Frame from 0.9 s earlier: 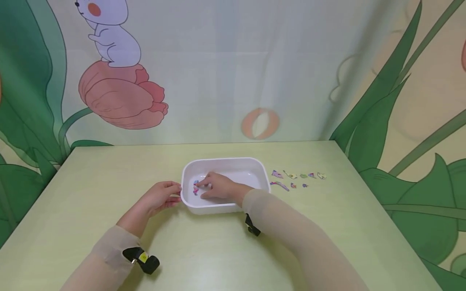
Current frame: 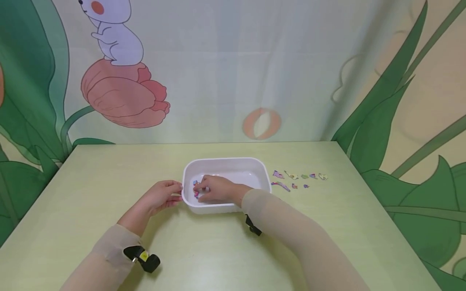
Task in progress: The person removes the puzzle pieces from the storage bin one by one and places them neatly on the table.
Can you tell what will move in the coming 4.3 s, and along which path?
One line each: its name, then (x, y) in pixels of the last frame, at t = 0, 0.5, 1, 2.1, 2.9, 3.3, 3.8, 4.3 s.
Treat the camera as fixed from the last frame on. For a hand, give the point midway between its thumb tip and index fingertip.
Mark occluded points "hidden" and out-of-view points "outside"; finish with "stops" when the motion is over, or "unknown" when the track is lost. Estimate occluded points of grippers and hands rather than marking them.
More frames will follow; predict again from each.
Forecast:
small pink puzzle piece: (197, 194) (200, 194) (223, 175) (266, 176) (295, 179) (311, 183) (317, 185) (316, 186)
right hand: (199, 192) (201, 189) (222, 175) (263, 174) (290, 177) (303, 180) (309, 182) (309, 178)

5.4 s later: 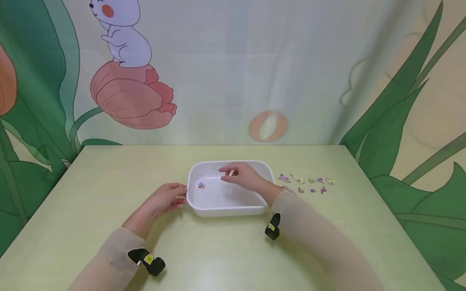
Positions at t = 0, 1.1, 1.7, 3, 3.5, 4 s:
small blue and orange puzzle piece: (202, 185) (202, 185) (202, 194) (283, 177) (310, 178) (327, 184)
right hand: (222, 173) (206, 188) (205, 193) (279, 177) (305, 178) (320, 182)

